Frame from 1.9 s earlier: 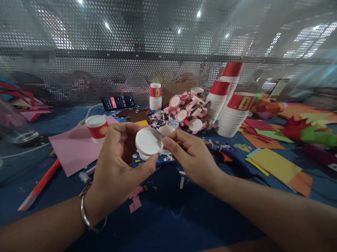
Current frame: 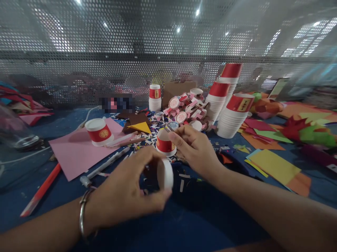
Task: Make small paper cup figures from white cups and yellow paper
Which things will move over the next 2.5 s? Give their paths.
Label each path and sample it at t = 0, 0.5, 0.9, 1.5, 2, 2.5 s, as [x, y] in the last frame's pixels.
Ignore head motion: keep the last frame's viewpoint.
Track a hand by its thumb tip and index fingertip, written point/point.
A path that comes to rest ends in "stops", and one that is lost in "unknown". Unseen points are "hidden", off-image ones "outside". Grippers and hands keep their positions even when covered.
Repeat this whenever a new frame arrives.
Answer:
white paper cup base: [165, 175] [175, 212] [178, 215] [174, 197] [160, 161] [158, 151]
cut red and white paper cup: [165, 143] [163, 141] [179, 118] [243, 98] [242, 100] [241, 102]
small dark-handled cutter: [172, 131] [171, 145] [192, 116] [259, 84] [226, 98] [174, 150]
left hand: [165, 187]/[165, 166] [174, 235]/[180, 200] [182, 249]/[183, 199] [175, 218]/[176, 184] [165, 172]/[162, 152] [160, 166]/[163, 142]
right hand: [168, 134]/[174, 142] [159, 151]/[165, 142] [186, 123]/[190, 122] [251, 92]/[255, 88] [221, 108]/[223, 106] [162, 156]/[169, 159]

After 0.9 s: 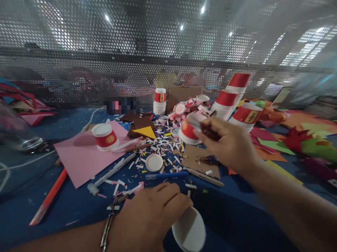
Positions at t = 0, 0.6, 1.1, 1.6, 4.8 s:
white paper cup base: [189, 229] [185, 210] [170, 172] [169, 163] [169, 154]
cut red and white paper cup: [191, 130] [251, 109] [250, 111] [250, 115] [250, 115]
small dark-handled cutter: [203, 128] [268, 96] [236, 110] [185, 163] hidden
left hand: outside/[193, 212] [187, 233]/[187, 198] [176, 184]/[172, 163] [170, 177]/[172, 152] [173, 165]/[171, 144]
right hand: [196, 134]/[200, 134] [260, 104]/[264, 99] [231, 120]/[232, 117] [174, 169]/[179, 172] unknown

